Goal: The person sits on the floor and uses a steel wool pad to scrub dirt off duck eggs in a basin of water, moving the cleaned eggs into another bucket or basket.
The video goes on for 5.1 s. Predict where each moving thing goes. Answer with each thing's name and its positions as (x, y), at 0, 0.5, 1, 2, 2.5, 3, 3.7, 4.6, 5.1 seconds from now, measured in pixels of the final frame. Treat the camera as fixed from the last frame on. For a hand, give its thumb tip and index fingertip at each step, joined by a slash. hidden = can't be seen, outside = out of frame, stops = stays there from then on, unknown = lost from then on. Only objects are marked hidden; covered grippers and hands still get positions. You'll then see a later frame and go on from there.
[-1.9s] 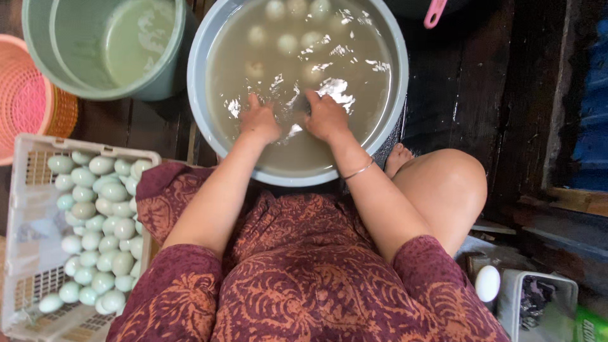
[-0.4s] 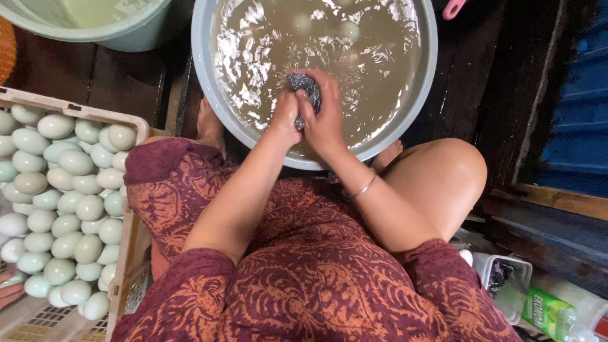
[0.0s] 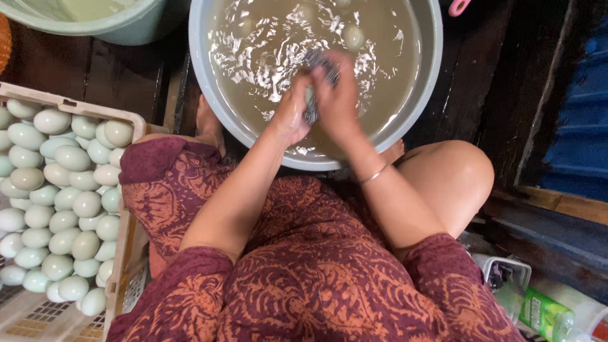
steel wool pad: (319, 76) (326, 71) (308, 73) (338, 69) (299, 78) (295, 84) (305, 86) (339, 48) (317, 70)
pale blue-green duck egg: (309, 96) (315, 100) (309, 95) (299, 87) hidden hidden hidden (310, 90) (304, 96)
left hand: (315, 72)/(312, 66) (316, 76)/(321, 88) (307, 72)/(300, 68) (289, 67)/(298, 73) (304, 72)/(310, 78) (307, 73)/(310, 78) (299, 61)/(306, 65) (310, 68)/(305, 72) (307, 72)/(309, 64)
right hand: (318, 67)/(322, 55) (327, 63)/(329, 47) (318, 75)/(311, 62) (328, 70)/(339, 58) (298, 82)/(300, 63) (296, 89)/(298, 68) (298, 92)/(309, 69) (332, 53)/(350, 35) (311, 66)/(313, 64)

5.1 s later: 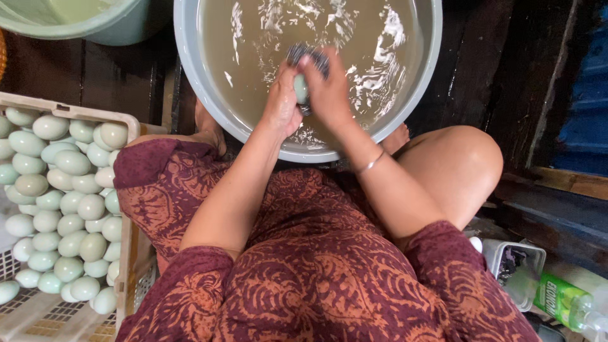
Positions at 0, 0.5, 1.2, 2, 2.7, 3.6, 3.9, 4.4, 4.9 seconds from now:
steel wool pad: (310, 61) (294, 70) (334, 56) (291, 71) (311, 50) (300, 59) (298, 60) (296, 76) (317, 50)
pale blue-green duck egg: (300, 88) (296, 83) (289, 76) (294, 82) (297, 86) (298, 88) (297, 89) (299, 87) (300, 84)
left hand: (300, 63)/(303, 55) (293, 77)/(293, 93) (273, 52)/(292, 57) (293, 88)/(290, 87) (294, 68)/(298, 71) (297, 66)/(305, 68) (292, 70)/(297, 73) (284, 52)/(300, 64) (295, 67)/(305, 69)
right hand: (304, 58)/(306, 55) (291, 73)/(298, 59) (322, 53)/(333, 47) (291, 75)/(295, 57) (314, 54)/(316, 41) (310, 61)/(304, 52) (308, 60)/(301, 53) (295, 75)/(303, 52) (304, 59)/(310, 41)

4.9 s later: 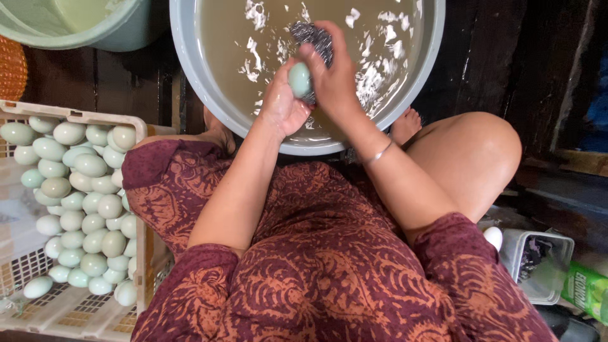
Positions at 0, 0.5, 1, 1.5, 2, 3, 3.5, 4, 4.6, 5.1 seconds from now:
steel wool pad: (313, 44) (325, 53) (301, 45) (340, 98) (355, 94) hidden hidden hidden hidden hidden
pale blue-green duck egg: (300, 80) (296, 83) (287, 79) outside hidden hidden hidden hidden hidden hidden
left hand: (294, 62)/(305, 64) (296, 55)/(293, 60) (273, 53)/(289, 65) outside unknown
right hand: (301, 54)/(307, 35) (318, 55)/(329, 29) (303, 53)/(310, 38) (331, 108)/(343, 83) (346, 108)/(360, 88) (318, 185)/(304, 160) (366, 160)/(363, 152) (337, 203)/(329, 193) (240, 204)/(228, 183) (292, 190)/(304, 179)

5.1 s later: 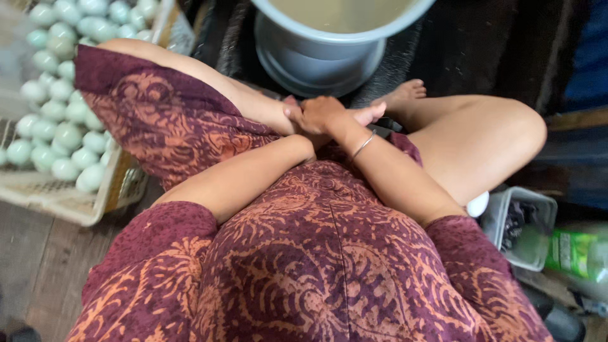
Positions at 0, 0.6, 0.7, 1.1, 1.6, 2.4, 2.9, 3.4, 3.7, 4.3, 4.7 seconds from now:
left hand: (308, 157)/(311, 150) (305, 15)/outside (315, 34)/(319, 7) (335, 48)/(337, 45) outside outside outside outside outside outside outside
right hand: (291, 110)/(302, 114) (331, 37)/(321, 34) (344, 16)/(337, 3) (351, 56)/(351, 53) (332, 23)/(319, 0) outside outside (343, 0)/outside outside outside outside

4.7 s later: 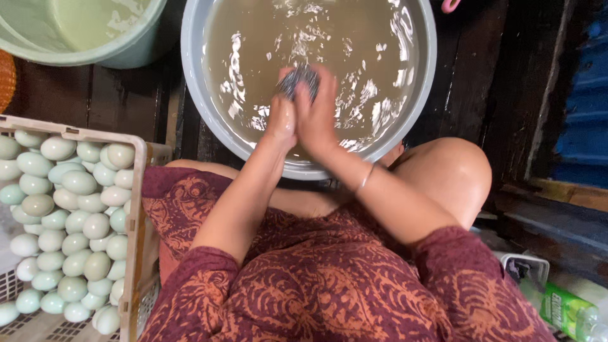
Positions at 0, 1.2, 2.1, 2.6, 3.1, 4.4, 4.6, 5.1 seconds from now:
steel wool pad: (299, 83) (311, 67) (318, 58) (294, 79) (306, 69) (303, 80) (304, 77) (331, 74)
pale greenish-white duck egg: hidden (299, 92) (306, 97) (301, 96) (295, 94) (301, 94) (302, 94) (290, 80)
left hand: (290, 84)/(292, 68) (288, 72)/(296, 77) (301, 76)/(305, 72) (284, 76)/(292, 74) (287, 75)/(292, 74) (295, 71)/(301, 62) (295, 69)/(304, 68) (280, 59)/(282, 71)
right hand: (305, 80)/(311, 64) (304, 62)/(301, 54) (311, 54)/(319, 36) (294, 82)/(302, 59) (299, 67)/(305, 54) (298, 73)/(304, 52) (297, 75)/(303, 54) (327, 84)/(336, 60)

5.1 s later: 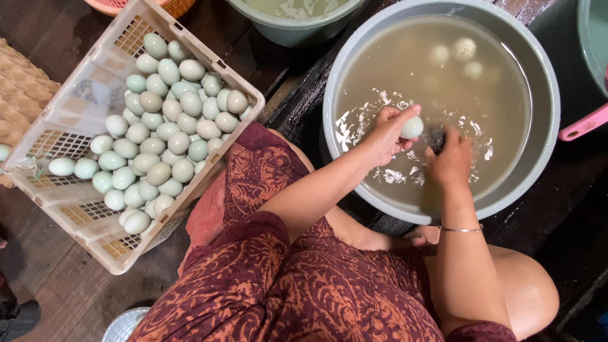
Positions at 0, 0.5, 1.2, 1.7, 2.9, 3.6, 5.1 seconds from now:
steel wool pad: (436, 140) (430, 132) (439, 129) (435, 131) (437, 136) (419, 135) (437, 143)
pale greenish-white duck egg: (410, 126) (406, 142) (424, 151) (413, 143) (417, 143) hidden (411, 132)
left hand: (418, 107)/(405, 115) (410, 121)/(413, 131) (430, 129)/(436, 142) (418, 126)/(416, 131) (416, 122)/(420, 126) (409, 110)/(413, 115) (413, 108)/(425, 126)
right hand: (428, 145)/(447, 131) (433, 124)/(431, 121) (429, 135)/(448, 120) (433, 125)/(440, 117) (426, 134)/(441, 123) (424, 133)/(429, 121) (425, 143)/(448, 123)

